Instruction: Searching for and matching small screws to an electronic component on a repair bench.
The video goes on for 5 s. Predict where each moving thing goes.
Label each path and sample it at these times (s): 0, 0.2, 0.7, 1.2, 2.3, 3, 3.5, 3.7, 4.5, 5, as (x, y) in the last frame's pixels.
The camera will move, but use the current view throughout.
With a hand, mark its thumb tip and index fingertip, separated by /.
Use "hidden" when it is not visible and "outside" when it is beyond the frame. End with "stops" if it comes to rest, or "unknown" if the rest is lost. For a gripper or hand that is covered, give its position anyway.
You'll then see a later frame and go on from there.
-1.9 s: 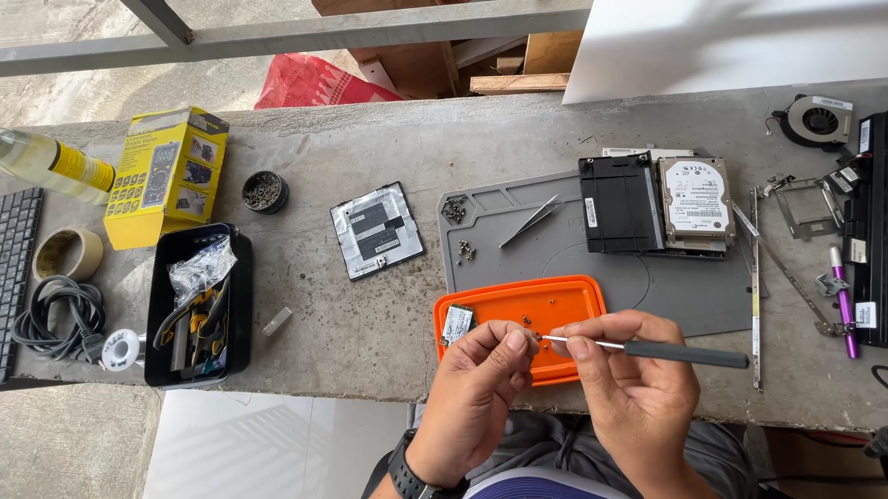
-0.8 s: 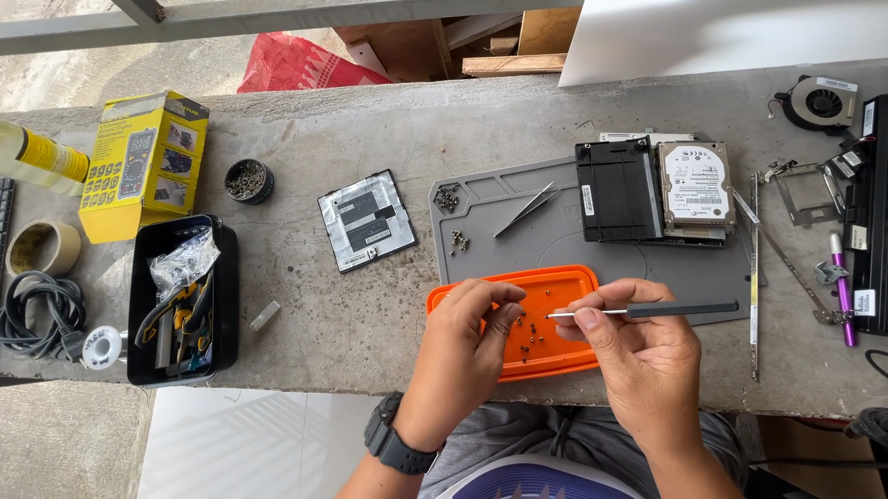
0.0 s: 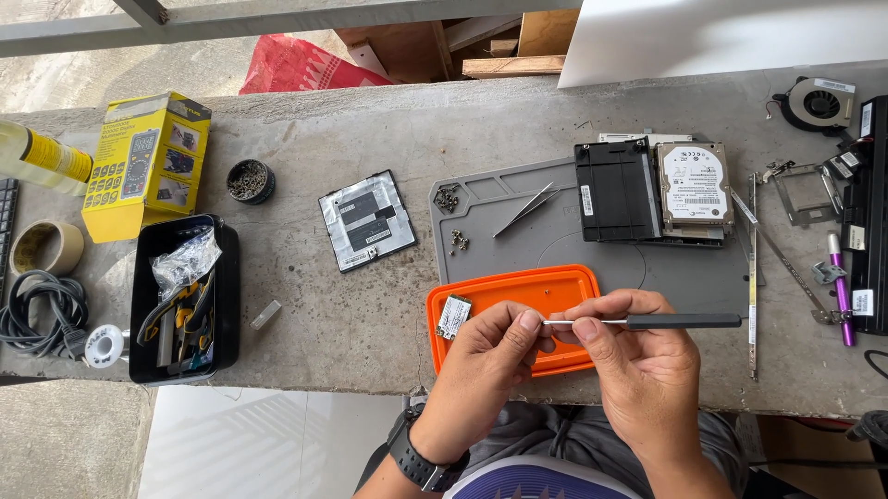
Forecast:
gray precision screwdriver: (645, 322) (645, 327) (653, 330) (646, 323) (651, 355) (647, 370) (656, 358) (655, 359) (651, 352) (664, 349)
tiny metal screw: hidden hidden hidden hidden (534, 346) (537, 352) (544, 351) (546, 354) (540, 349) (552, 347)
left hand: (535, 315)/(546, 340) (534, 315)/(544, 340) (519, 306)/(544, 326) (520, 324)/(509, 332) (526, 335)/(538, 344) (531, 342)/(540, 351) (537, 342)/(544, 353) (540, 342)/(540, 359) (535, 334)/(529, 361) (547, 332)/(537, 357)
right hand: (584, 322)/(595, 312) (581, 325)/(593, 315) (585, 326)/(601, 314) (591, 320)/(594, 313) (587, 352)/(589, 334) (578, 364)/(579, 342) (578, 358)/(606, 338) (577, 357)/(617, 332) (575, 355)/(628, 303) (579, 347)/(637, 330)

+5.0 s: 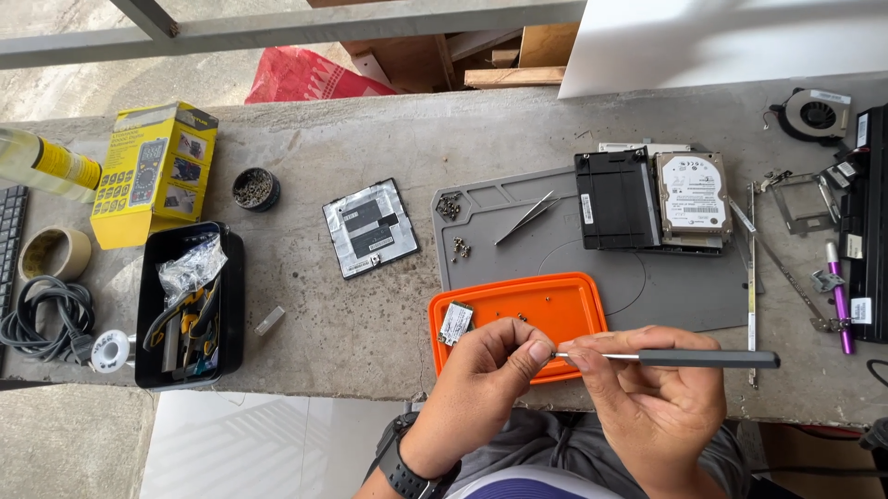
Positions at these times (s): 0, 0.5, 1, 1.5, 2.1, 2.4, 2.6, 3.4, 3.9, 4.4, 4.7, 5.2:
gray precision screwdriver: (666, 358) (662, 362) (646, 370) (657, 375) (649, 380) (644, 368) (632, 363) (603, 375) (602, 374) (607, 375) (601, 374) (596, 372)
tiny metal screw: (555, 355) (550, 353) (545, 347) (464, 249) hidden hidden hidden hidden hidden hidden hidden hidden
left hand: (550, 340)/(540, 365) (545, 338)/(535, 365) (538, 335)/(537, 357) (450, 252)/(458, 250) (462, 319)/(467, 312) (477, 327)/(483, 323) (477, 327)/(485, 324) (463, 317)/(468, 316) (463, 318)/(470, 317) (470, 322)/(479, 321) (473, 319)/(480, 318) (477, 321)/(486, 321)
right hand: (582, 355)/(639, 339) (575, 357)/(593, 357) (567, 340)/(590, 375) (598, 332)/(607, 361) (582, 348)/(605, 347) (584, 350)/(600, 345) (575, 349)/(586, 349) (553, 344)/(562, 353) (553, 343)/(562, 352) (558, 344)/(566, 354) (555, 342)/(561, 356) (551, 343)/(555, 351)

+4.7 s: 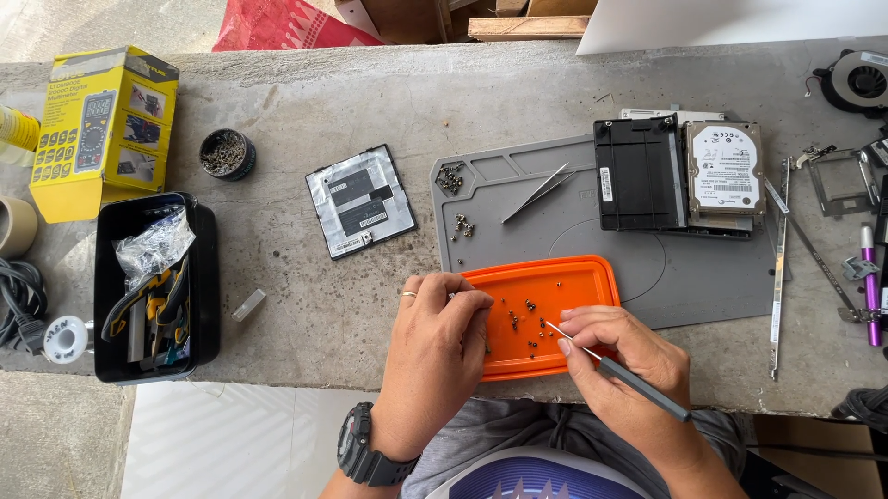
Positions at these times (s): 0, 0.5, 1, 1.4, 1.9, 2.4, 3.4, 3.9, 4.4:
gray precision screwdriver: (617, 370) (612, 368) (625, 360) (628, 359) (636, 359) (647, 357) (666, 371) (656, 363) (658, 364)
tiny metal screw: hidden hidden hidden hidden (516, 323) (516, 331) (558, 338) (549, 341) (545, 335)
left hand: (476, 307)/(484, 306) (480, 309)/(490, 309) (476, 309)/(500, 307) (495, 306)/(511, 313) (500, 327)/(505, 322) (503, 333)/(506, 330) (552, 317)/(550, 322) (549, 323)/(547, 331) (542, 310)/(542, 327)
right hand: (566, 333)/(573, 349) (562, 334)/(567, 344) (566, 336)/(579, 340) (568, 337)/(582, 341) (574, 340)/(588, 341) (583, 342)/(596, 345) (590, 355)/(609, 359) (576, 355)/(595, 348) (580, 351)/(599, 355)

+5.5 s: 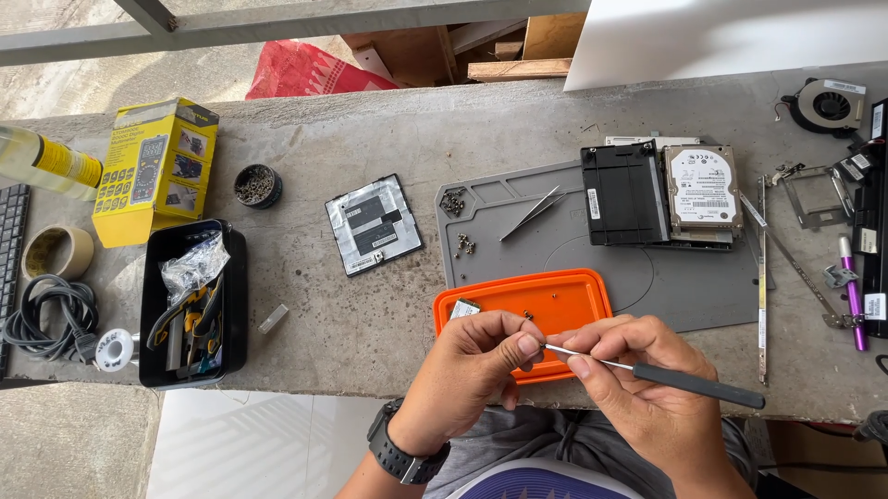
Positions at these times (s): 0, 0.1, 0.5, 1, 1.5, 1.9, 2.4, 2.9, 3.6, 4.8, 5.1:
gray precision screwdriver: (655, 374) (655, 375) (654, 364) (655, 362) (685, 342) (693, 329) (681, 337) (679, 364) (674, 364) (677, 366) (667, 364)
left hand: (538, 337)/(542, 351) (537, 338)/(542, 352) (540, 347)/(542, 361) (544, 351)/(544, 364) (526, 324)/(521, 341) (541, 316)/(531, 328) (536, 306)/(523, 316) (501, 304)/(501, 311) (490, 311)/(494, 312) (467, 304)/(482, 301) (474, 301)/(487, 313)
right hand: (577, 364)/(594, 363) (577, 365)/(593, 366) (578, 366)/(592, 361) (578, 365)/(589, 364) (606, 338)/(618, 339) (620, 324)/(628, 326) (611, 331)/(618, 325) (612, 339)/(627, 338) (608, 340)/(623, 339) (610, 341)/(628, 338) (604, 338)/(620, 336)

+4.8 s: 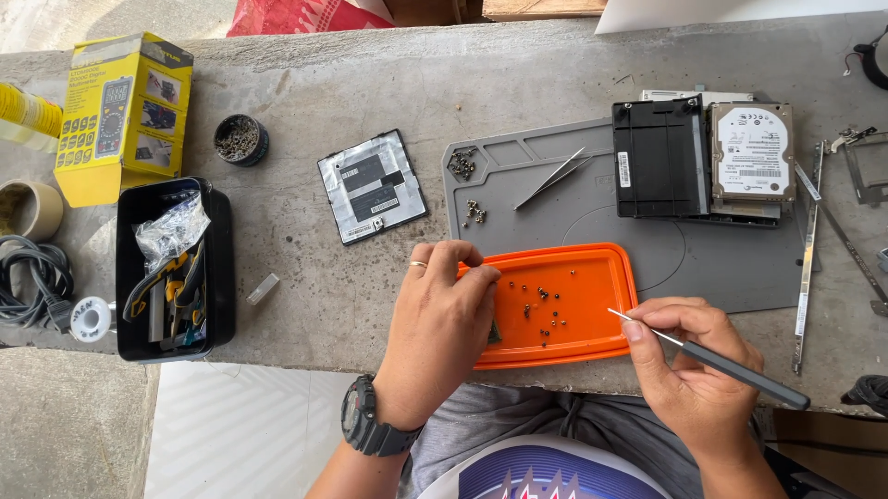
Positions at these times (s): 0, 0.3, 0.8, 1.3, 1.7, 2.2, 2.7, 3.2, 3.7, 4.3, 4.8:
gray precision screwdriver: (706, 356) (695, 352) (639, 364) (624, 367) (621, 377) (631, 366) (599, 336) (609, 342) (619, 345) (687, 308) (686, 321)
left hand: (475, 280)/(491, 277) (482, 277)/(497, 290) (469, 295)/(477, 287) (445, 311)/(448, 301) (451, 309)/(455, 301) (454, 308)/(459, 302) stops
right hand: (632, 324)/(652, 323) (624, 321)/(643, 319) (576, 334)/(593, 331) (572, 341)/(581, 336) (570, 348)/(576, 347) (574, 339)/(582, 330) (552, 312)/(556, 303) (560, 319)/(564, 310) (579, 310)/(581, 310) (638, 302)/(614, 293) (632, 299)/(616, 299)

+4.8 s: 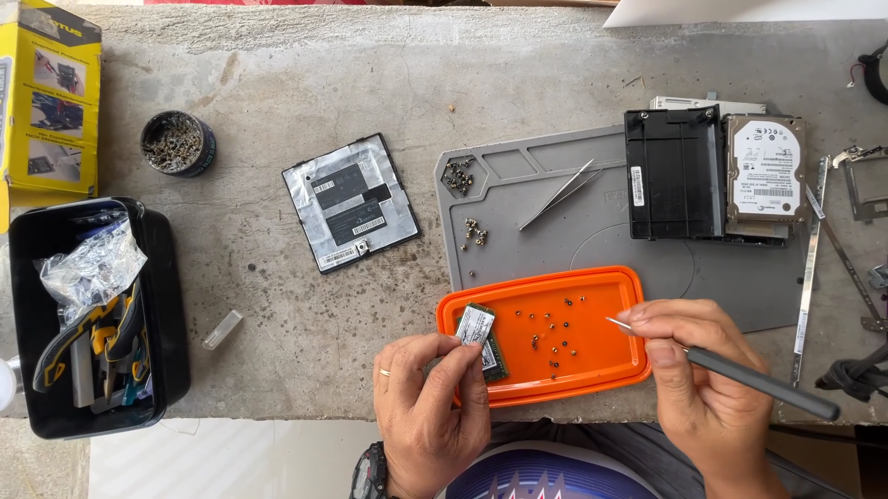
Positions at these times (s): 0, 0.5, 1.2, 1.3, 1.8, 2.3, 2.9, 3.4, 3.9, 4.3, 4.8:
gray precision screwdriver: (720, 365) (607, 374) (617, 356) (620, 354) (569, 329) (562, 319) (558, 317) (560, 317) (631, 327) (696, 301) (708, 304)
left hand: (470, 355)/(475, 347) (473, 355)/(475, 349) (474, 358)/(475, 347) (472, 357)/(475, 347) (433, 370)/(437, 359) (466, 363)/(469, 354) (471, 362)/(472, 355) (472, 362)/(473, 354) (471, 362)/(474, 353) (469, 350)/(471, 343) (440, 334)/(425, 322)
right hand: (659, 337)/(639, 334) (588, 347)/(572, 331) (602, 327)/(584, 305) (597, 328)/(585, 309) (573, 330)/(567, 322) (550, 325)/(564, 311) (564, 322)/(555, 308) (569, 320)/(550, 301) (632, 341)/(627, 309) (688, 316)/(705, 291) (712, 325)/(716, 308)

